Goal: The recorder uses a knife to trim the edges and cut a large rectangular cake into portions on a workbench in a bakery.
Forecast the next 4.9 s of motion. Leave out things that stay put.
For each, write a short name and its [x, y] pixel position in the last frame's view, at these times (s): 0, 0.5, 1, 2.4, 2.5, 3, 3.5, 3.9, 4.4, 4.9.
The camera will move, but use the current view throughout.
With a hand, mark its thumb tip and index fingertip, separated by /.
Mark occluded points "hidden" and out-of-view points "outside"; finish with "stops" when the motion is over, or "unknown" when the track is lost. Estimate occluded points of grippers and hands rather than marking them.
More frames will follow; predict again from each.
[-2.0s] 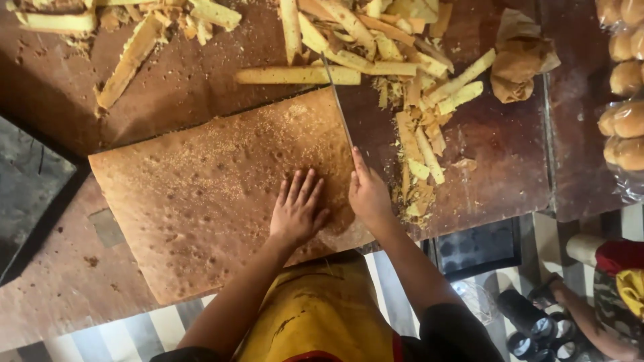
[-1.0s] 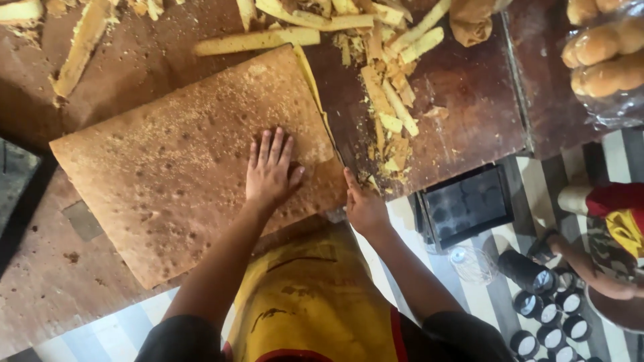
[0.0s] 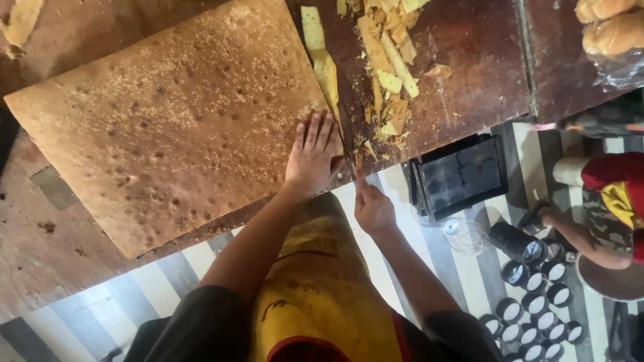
large rectangular sheet cake on dark tray: [176, 121] [176, 121] [176, 121] [176, 121] [176, 121] [176, 121] [216, 185] [244, 146] [260, 141] [258, 144]
long knife with black handle: [349, 146] [351, 162] [353, 161] [437, 167] [442, 168] [440, 166] [433, 125] [427, 93] [417, 115] [395, 170]
small brown rectangular measuring card: [55, 187] [55, 187] [55, 187] [55, 187] [55, 187] [79, 217] [115, 257] [207, 265] [163, 280] [91, 196]
left hand: [343, 160]/[332, 123] [343, 159]/[332, 123] [343, 160]/[333, 124] [113, 210]/[89, 216] [121, 205]/[94, 213] [132, 200]/[120, 210] [141, 238]/[159, 224] [206, 248]/[220, 234] [161, 271]/[171, 255] [110, 189]/[132, 181]

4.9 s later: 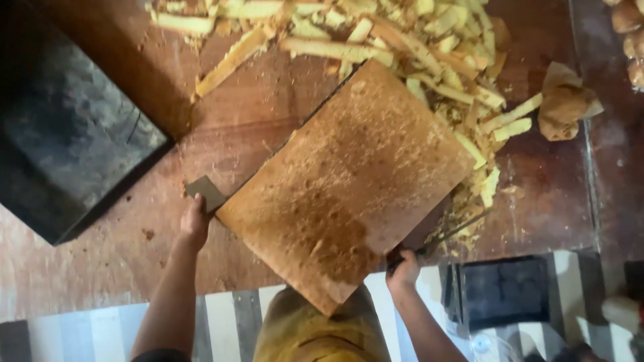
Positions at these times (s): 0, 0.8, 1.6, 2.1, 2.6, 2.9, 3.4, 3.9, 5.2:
large rectangular sheet cake on dark tray: [344, 186] [316, 178] [337, 170] [352, 177] [365, 160] [381, 169] [358, 167] [354, 156] [354, 156]
long knife with black handle: [443, 236] [424, 161] [463, 154] [489, 149] [493, 136] [502, 144] [501, 154] [520, 217] [317, 125]
small brown rectangular measuring card: [205, 193] [211, 277] [237, 253] [236, 229] [236, 229] [236, 229] [259, 246] [264, 90] [283, 86]
left hand: [194, 197]/[208, 196] [210, 278]/[230, 270] [243, 251]/[255, 253] [169, 166]/[188, 170] [245, 126]/[255, 134] [244, 214]/[232, 197] [254, 255]/[251, 232] [271, 116]/[249, 85] [279, 109]/[272, 82]
right hand: [401, 250]/[404, 242] [400, 197]/[398, 199] [456, 235]/[456, 234] [460, 197]/[462, 194] [468, 188]/[471, 182] [478, 190]/[482, 183] [471, 188]/[474, 179] [456, 254]/[459, 244] [331, 182]/[334, 149]

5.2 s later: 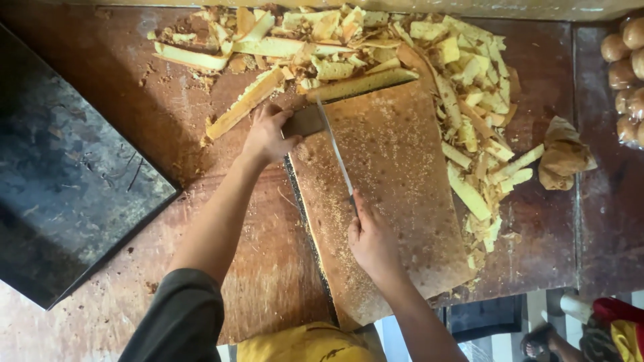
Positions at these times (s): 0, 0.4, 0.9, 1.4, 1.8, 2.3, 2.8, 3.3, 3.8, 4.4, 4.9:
long knife with black handle: [340, 163] [339, 165] [373, 186] [381, 178] [387, 150] [419, 157] [416, 128] [427, 167] [379, 164] [319, 146] [318, 150]
small brown rectangular measuring card: [305, 121] [303, 120] [335, 102] [335, 103] [338, 101] [368, 81] [371, 82] [371, 59] [277, 101] [282, 104] [284, 106]
left hand: [296, 140]/[288, 111] [297, 139]/[289, 111] [327, 117]/[315, 82] [326, 120]/[319, 91] [325, 116]/[321, 89] [356, 99]/[344, 69] [354, 97]/[342, 69] [356, 84]/[338, 54] [269, 122]/[252, 98] [276, 128]/[273, 95] [277, 128]/[285, 98]
right hand: [354, 221]/[358, 188] [352, 224]/[354, 192] [375, 246]/[384, 224] [385, 236]/[393, 213] [398, 202]/[400, 174] [423, 217]/[432, 194] [418, 186]/[423, 159] [426, 223]/[435, 203] [389, 226]/[395, 202] [335, 204]/[339, 177] [334, 206]/[336, 176]

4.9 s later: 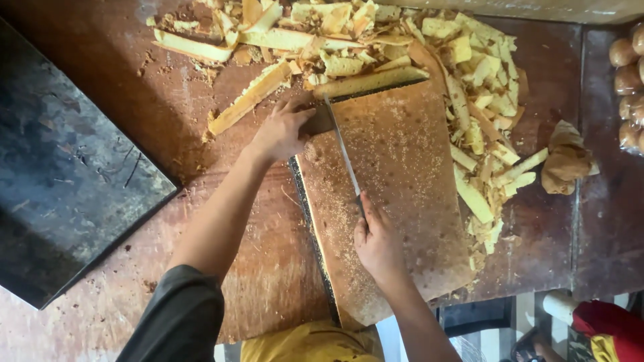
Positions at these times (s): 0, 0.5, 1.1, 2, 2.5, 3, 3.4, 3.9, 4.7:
long knife with black handle: [347, 164] [346, 169] [341, 159] [336, 167] [343, 199] [350, 220] [354, 242] [360, 261] [362, 279]
small brown rectangular measuring card: [316, 120] [315, 118] [321, 140] [322, 160] [323, 181] [330, 198] [333, 214] [340, 245] [344, 268]
left hand: [305, 138]/[314, 108] [304, 137]/[310, 108] [308, 160]/[316, 133] [310, 181]/[316, 157] [316, 200]/[317, 177] [323, 217]/[325, 195] [321, 232]/[328, 209] [334, 261]/[336, 241] [335, 288]/[340, 265]
right hand: [361, 220]/[365, 192] [357, 231]/[361, 199] [352, 223]/[356, 192] [349, 233]/[354, 205] [354, 257]/[359, 228] [356, 269]/[361, 242] [360, 284]/[365, 258] [364, 300]/[369, 273] [366, 313]/[368, 288]

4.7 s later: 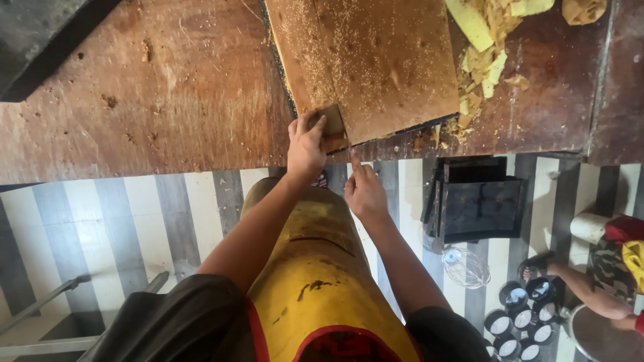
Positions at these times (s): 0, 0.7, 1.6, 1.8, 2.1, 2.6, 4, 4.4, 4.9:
long knife with black handle: [349, 141] [376, 255] [408, 169] [395, 107] outside outside [354, 14] [354, 39] [355, 84]
small brown rectangular measuring card: [329, 121] [328, 132] outside outside outside outside outside [332, 2] [331, 44]
left hand: [318, 142]/[324, 116] [317, 151]/[320, 127] outside outside outside outside outside [314, 20]/outside [317, 63]/[321, 41]
right hand: [350, 180]/[355, 149] [380, 302]/[386, 278] [392, 228]/[411, 212] [387, 171]/[404, 151] [379, 31]/outside [372, 12]/outside [356, 85]/[367, 47] [358, 102]/[367, 65] [358, 137]/[367, 102]

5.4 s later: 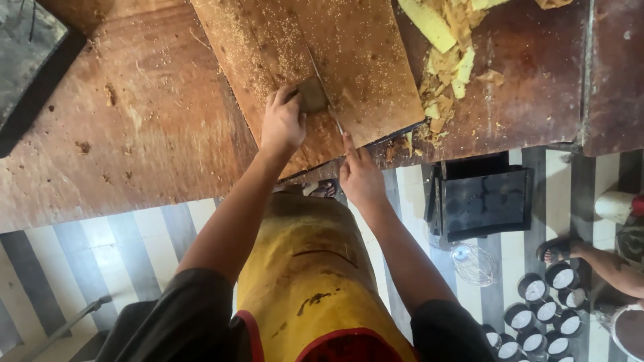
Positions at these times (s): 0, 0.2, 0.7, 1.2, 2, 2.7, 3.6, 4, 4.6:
long knife with black handle: [334, 116] [340, 129] [377, 240] [376, 260] [385, 261] [385, 247] [435, 243] [457, 150] outside
small brown rectangular measuring card: [311, 96] [312, 103] [323, 123] [316, 126] [317, 128] [321, 124] outside outside outside
left hand: [301, 114]/[298, 93] [304, 121]/[301, 101] [309, 139]/[310, 120] [307, 150]/[286, 117] [306, 150]/[291, 120] [312, 143]/[303, 112] outside outside outside
right hand: [345, 166]/[348, 133] [348, 175]/[351, 144] [386, 287]/[389, 264] [372, 308]/[384, 283] [386, 298]/[392, 280] [383, 289]/[391, 272] [412, 276]/[419, 265] [416, 219]/[440, 206] [335, 12]/outside

